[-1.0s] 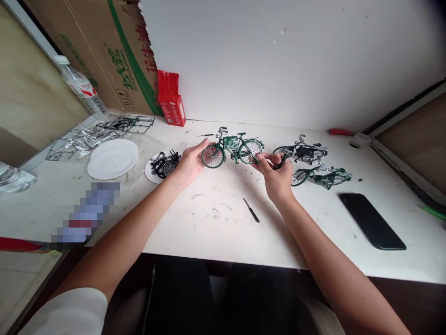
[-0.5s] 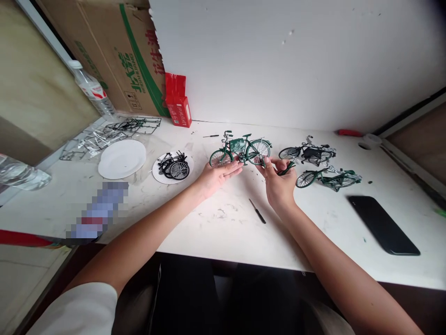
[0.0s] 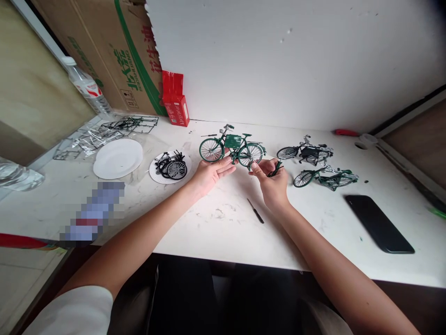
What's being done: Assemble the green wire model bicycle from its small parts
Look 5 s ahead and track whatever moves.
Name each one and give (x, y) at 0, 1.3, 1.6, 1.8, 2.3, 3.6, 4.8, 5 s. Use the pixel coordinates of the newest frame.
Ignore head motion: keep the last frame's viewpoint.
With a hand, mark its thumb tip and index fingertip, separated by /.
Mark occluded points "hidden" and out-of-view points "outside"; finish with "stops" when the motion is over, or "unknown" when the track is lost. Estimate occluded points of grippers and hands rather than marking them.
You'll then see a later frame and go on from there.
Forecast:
green model bicycle: (232, 148) (215, 153) (212, 151) (211, 151) (211, 151) (215, 155) stops
small dark green screwdriver: (275, 170) (269, 170) (257, 168) (250, 167) (249, 166) (252, 170) (244, 164) (249, 164)
left hand: (232, 160)/(230, 155) (240, 167)/(237, 162) (238, 163)/(234, 160) (237, 165)/(231, 161) (237, 163)/(232, 160) (243, 168)/(234, 161) (237, 161)/(232, 159) (240, 164)/(235, 161)
right hand: (253, 164)/(271, 171) (267, 159)/(264, 170) (252, 164)/(243, 164) (249, 165)/(241, 161) (248, 166)/(251, 166) (246, 170)/(250, 163) (243, 167)/(241, 175) (245, 164)/(245, 170)

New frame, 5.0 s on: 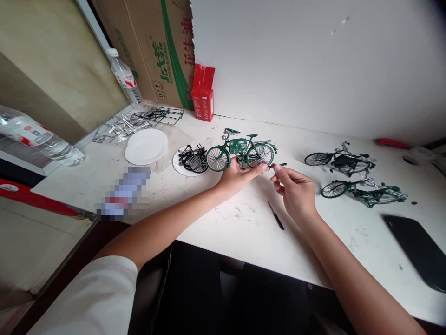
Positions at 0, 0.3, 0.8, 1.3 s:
small dark green screwdriver: (278, 166) (280, 164) (288, 162) (285, 163)
right hand: (274, 166)/(272, 172) (275, 167)/(274, 169) (286, 166)/(284, 168) (281, 168)/(279, 169)

